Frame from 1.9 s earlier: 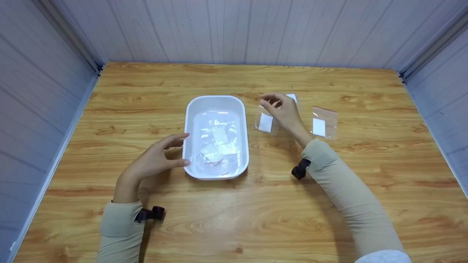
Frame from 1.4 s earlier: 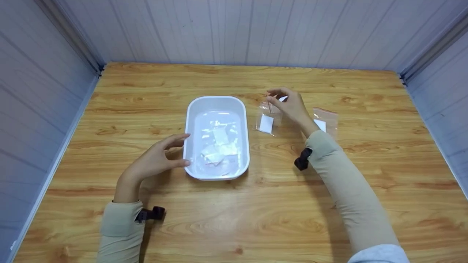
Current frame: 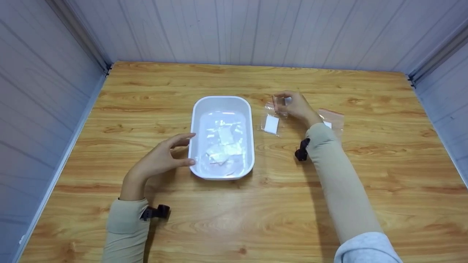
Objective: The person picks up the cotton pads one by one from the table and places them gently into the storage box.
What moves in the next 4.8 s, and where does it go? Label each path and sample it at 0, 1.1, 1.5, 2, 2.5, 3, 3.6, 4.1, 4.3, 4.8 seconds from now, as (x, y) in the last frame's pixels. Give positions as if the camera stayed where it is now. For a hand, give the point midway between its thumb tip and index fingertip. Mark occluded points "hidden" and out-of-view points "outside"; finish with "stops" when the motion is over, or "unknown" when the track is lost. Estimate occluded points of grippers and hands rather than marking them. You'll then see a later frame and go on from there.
cotton pad in clear zip bag: (286, 102) (286, 102) (287, 101) (289, 101) (293, 98) (297, 98) (298, 98) (295, 95) (293, 94) (282, 95)
right hand: (273, 101) (275, 102) (277, 102) (278, 100) (282, 95) (287, 91) (294, 85) (294, 82) (293, 81) (284, 82)

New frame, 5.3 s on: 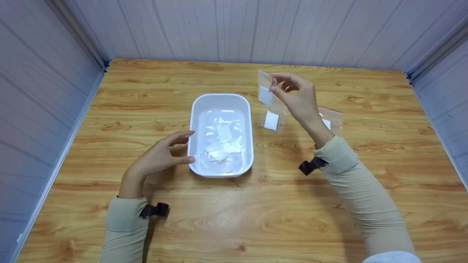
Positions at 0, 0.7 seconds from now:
cotton pad in clear zip bag: (266, 92) (244, 96)
right hand: (269, 80) (245, 84)

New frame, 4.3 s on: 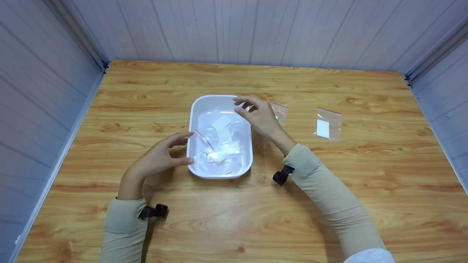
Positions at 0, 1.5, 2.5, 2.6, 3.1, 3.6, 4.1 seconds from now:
cotton pad in clear zip bag: (279, 114) (279, 114) (279, 114) (279, 114) (272, 119) stops
right hand: (232, 102) (269, 97) (281, 104) (280, 106) (278, 109) stops

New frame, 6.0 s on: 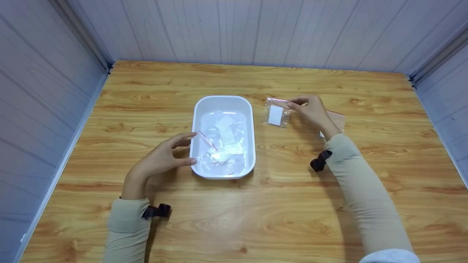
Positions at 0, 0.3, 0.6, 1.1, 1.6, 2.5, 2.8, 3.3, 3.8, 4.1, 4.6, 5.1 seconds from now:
cotton pad in clear zip bag: (276, 113) (277, 112) (276, 112) (276, 115) (274, 116) (257, 123) (247, 126) (233, 134) (224, 142) (222, 148) (223, 151) (229, 150)
right hand: (285, 101) (285, 101) (284, 101) (283, 102) (282, 103) (265, 107) (255, 110) (240, 117) (227, 128) (226, 135) stops

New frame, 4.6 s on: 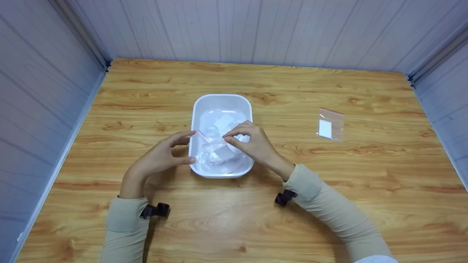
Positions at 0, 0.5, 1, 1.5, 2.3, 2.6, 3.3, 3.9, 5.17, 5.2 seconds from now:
right hand: (222, 137) (223, 135) (228, 132) (241, 129) (267, 121) (279, 119) (303, 117) (322, 114) (339, 110) (339, 110)

